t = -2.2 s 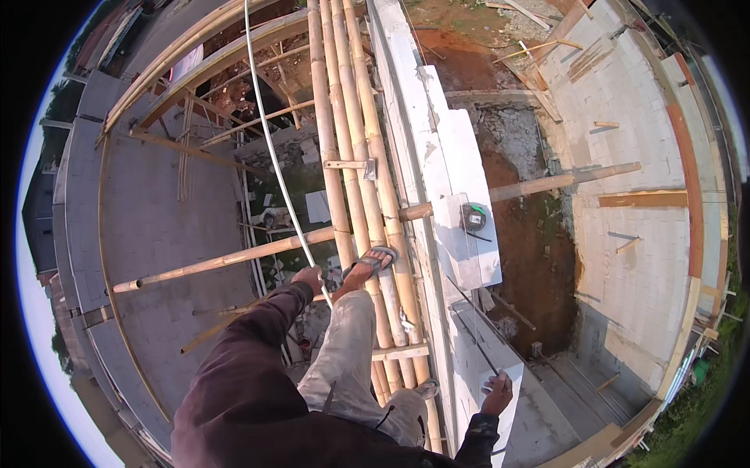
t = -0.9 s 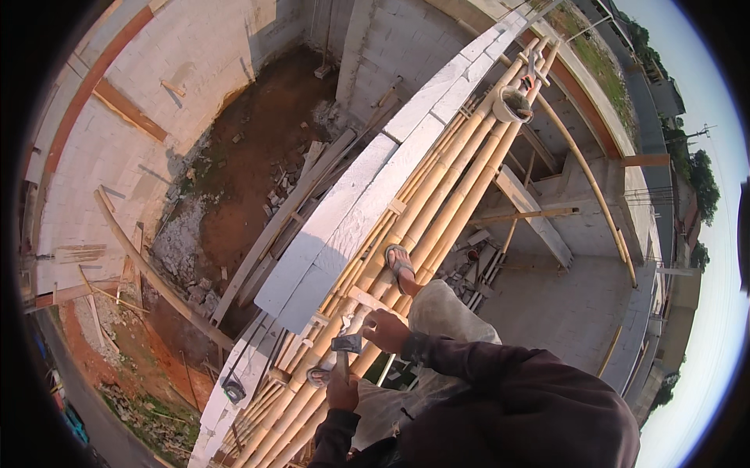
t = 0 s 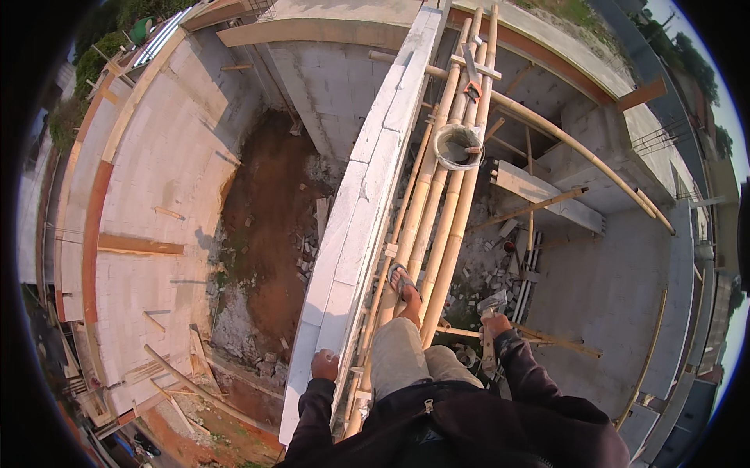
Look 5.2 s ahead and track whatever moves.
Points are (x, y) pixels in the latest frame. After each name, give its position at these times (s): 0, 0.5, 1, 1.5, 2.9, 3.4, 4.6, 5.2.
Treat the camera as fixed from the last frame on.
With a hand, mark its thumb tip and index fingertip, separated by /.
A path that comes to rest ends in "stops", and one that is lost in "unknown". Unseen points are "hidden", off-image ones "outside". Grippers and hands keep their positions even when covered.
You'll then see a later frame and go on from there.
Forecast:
hatchet with wooden handle: (490, 324) (447, 180) (406, 104) (404, 106) (425, 86) (424, 58) (407, 100) (414, 112)
left hand: (336, 356)/(331, 354) (370, 167)/(366, 162) (386, 138)/(377, 128) (384, 140)/(377, 132) (402, 117)/(397, 104) (409, 104)/(402, 90) (388, 134)/(366, 116) (383, 135)/(364, 115)
right hand: (484, 319)/(483, 319) (439, 198)/(440, 197) (411, 127)/(406, 118) (407, 131)/(403, 122) (421, 93)/(418, 95) (424, 74)/(425, 65) (415, 121)/(409, 109) (411, 130)/(412, 122)

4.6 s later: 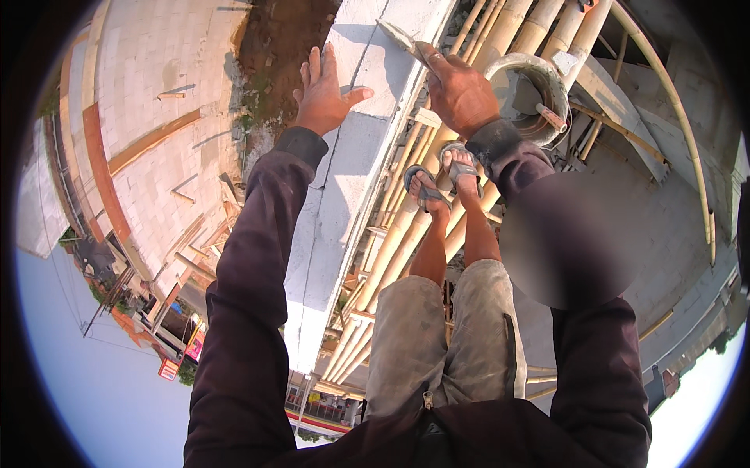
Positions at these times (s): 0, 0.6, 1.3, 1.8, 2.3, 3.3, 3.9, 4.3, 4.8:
hatchet with wooden handle: (409, 46) (429, 79) (441, 115) (395, 80) (492, 124) hidden hidden hidden hidden
long white concrete block: (342, 64) (342, 64) (342, 64) (342, 64) (342, 64) (359, 6) (343, 41) (262, 80) (295, 189)
metal mortar trowel: (543, 112) (543, 112) (543, 112) (543, 112) (543, 112) (543, 112) (533, 107) (515, 111) (534, 113)
left hand: (373, 93)/(327, 46) (366, 89)/(326, 42) (365, 89)/(324, 44) (373, 89)/(333, 46) (357, 77)/(324, 59) (363, 82)/(331, 61) (334, 63)/(319, 49) (227, 90)/(232, 85) (290, 326)/(295, 282)
right hand: (434, 77)/(423, 45) (419, 105)/(428, 77) (420, 137)/(442, 112) (418, 103)/(420, 70) (487, 130)/(496, 125) outside (546, 121)/(550, 123) (522, 134)/(528, 132) (551, 144)/(552, 130)

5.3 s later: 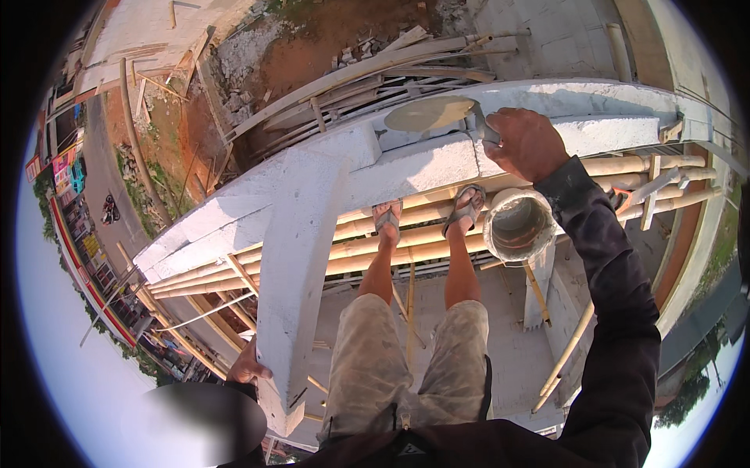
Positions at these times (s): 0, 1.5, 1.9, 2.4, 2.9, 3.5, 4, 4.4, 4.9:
long white concrete block: (295, 275) (393, 285) (406, 288) (413, 310) (429, 313) (428, 303) (431, 303) (424, 306) (410, 302)
metal mortar trowel: (443, 115) (516, 223) (503, 233) (553, 209) (529, 96) (625, 108) (617, 107) (568, 102) (578, 173)
left hand: (268, 375)/(278, 334) (321, 350)/(323, 314) (327, 348)/(330, 309) (339, 365)/(348, 328) (368, 374)/(374, 337) (364, 369)/(369, 334) (365, 369)/(369, 336) (360, 371)/(366, 338) (345, 360)/(351, 330)
right hand: (494, 147)/(497, 132) (502, 237)/(505, 239) (507, 257)/(512, 252) (562, 240)/(566, 231) (565, 117)/(563, 104) (640, 136)/(643, 124) (628, 137)/(631, 125) (590, 133)/(585, 124) (586, 214)/(593, 204)

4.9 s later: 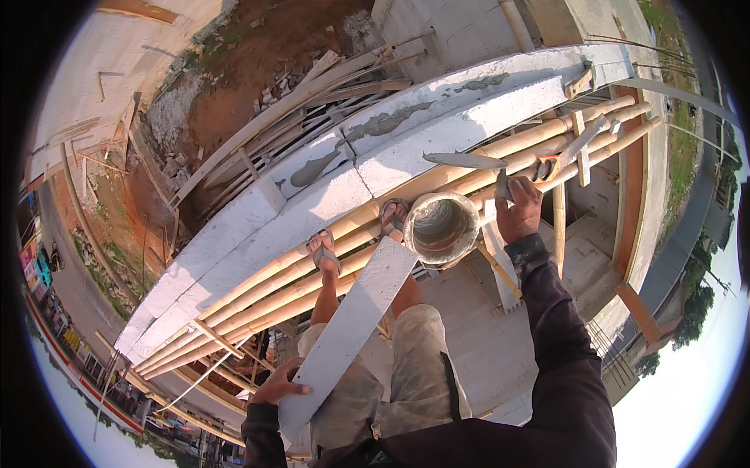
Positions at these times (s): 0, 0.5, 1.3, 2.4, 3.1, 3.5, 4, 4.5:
long white concrete block: (349, 328) (327, 329) (334, 327) (310, 323) (305, 320) (223, 248) (305, 89) (313, 44)
metal mortar trowel: (475, 163) (445, 221) (498, 112) (449, 223) (465, 250) (479, 261) (593, 325) (684, 222)
left hand: (309, 392)/(310, 365) (283, 389)/(281, 361) (291, 392)/(292, 364) (268, 380)/(266, 353) (263, 382)/(263, 346) (182, 272)/(213, 239) (219, 56)/(253, 46) (226, 67)/(263, 46)
right hand: (499, 197)/(502, 185) (441, 243)/(446, 241) (524, 148)/(531, 144) (442, 240)/(447, 242) (460, 271)/(461, 272) (467, 284)/(468, 283) (524, 344)/(511, 335) (417, 197)/(453, 187)

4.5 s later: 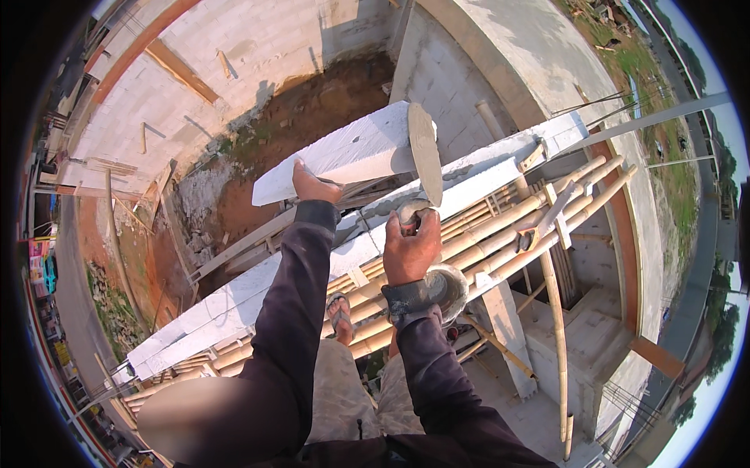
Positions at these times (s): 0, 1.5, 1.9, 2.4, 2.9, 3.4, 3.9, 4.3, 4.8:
long white concrete block: (346, 152) (246, 321) (254, 327) (256, 317) (252, 294) (301, 176) (406, 183) (395, 193) (392, 198)
metal mortar trowel: (425, 164) (335, 236) (338, 232) (393, 204) (396, 205) (453, 296) (441, 297) stops
left hand: (297, 157)/(317, 149) (188, 293)/(201, 283) (197, 299)/(211, 287) (201, 285)/(217, 274) (206, 254)/(220, 249) (293, 162)/(297, 161) (407, 185)/(400, 168) (408, 185)/(406, 173) (396, 196)/(393, 185)
right hand: (395, 221)/(411, 215) (356, 239)/(357, 237) (356, 223)/(355, 222) (414, 204)/(414, 200) (418, 224)/(420, 217) (454, 314)/(460, 313) (481, 186)/(493, 180) (480, 141)/(494, 140) (469, 155)/(490, 145)

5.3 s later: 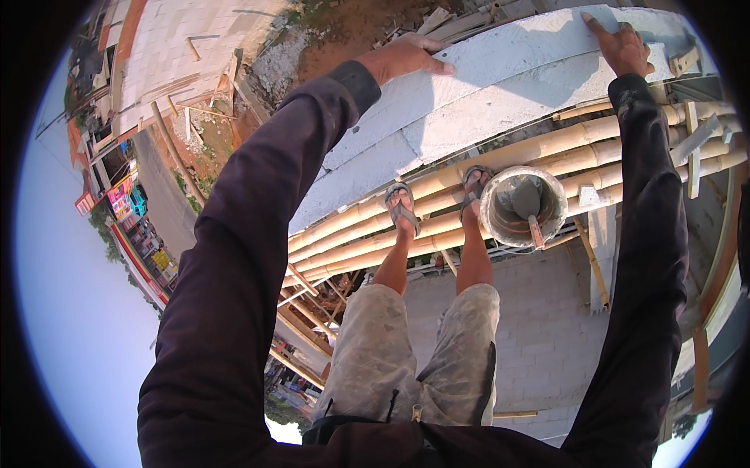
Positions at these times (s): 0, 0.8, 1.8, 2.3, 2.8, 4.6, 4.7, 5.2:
hatchet with wooden handle: (686, 61) (686, 61) (692, 67) (461, 131) (395, 153) (596, 50) (598, 47) (539, 68)
long white concrete block: (469, 68) (455, 81) (504, 37) (405, 81) (346, 110) (517, 34) stops
left hand: (456, 76)/(449, 53) (446, 95)/(443, 61) (432, 103)/(436, 70) (360, 139)/(374, 104) (367, 143)/(380, 105) (449, 93)/(438, 71) stops
right hand: (585, 19)/(623, 23) (579, 26)/(613, 30) (690, 58)/(685, 68) (458, 174)/(471, 165) (404, 188)/(415, 178) (566, 94)/(579, 96) (577, 88)/(590, 90) (524, 117)/(540, 111)

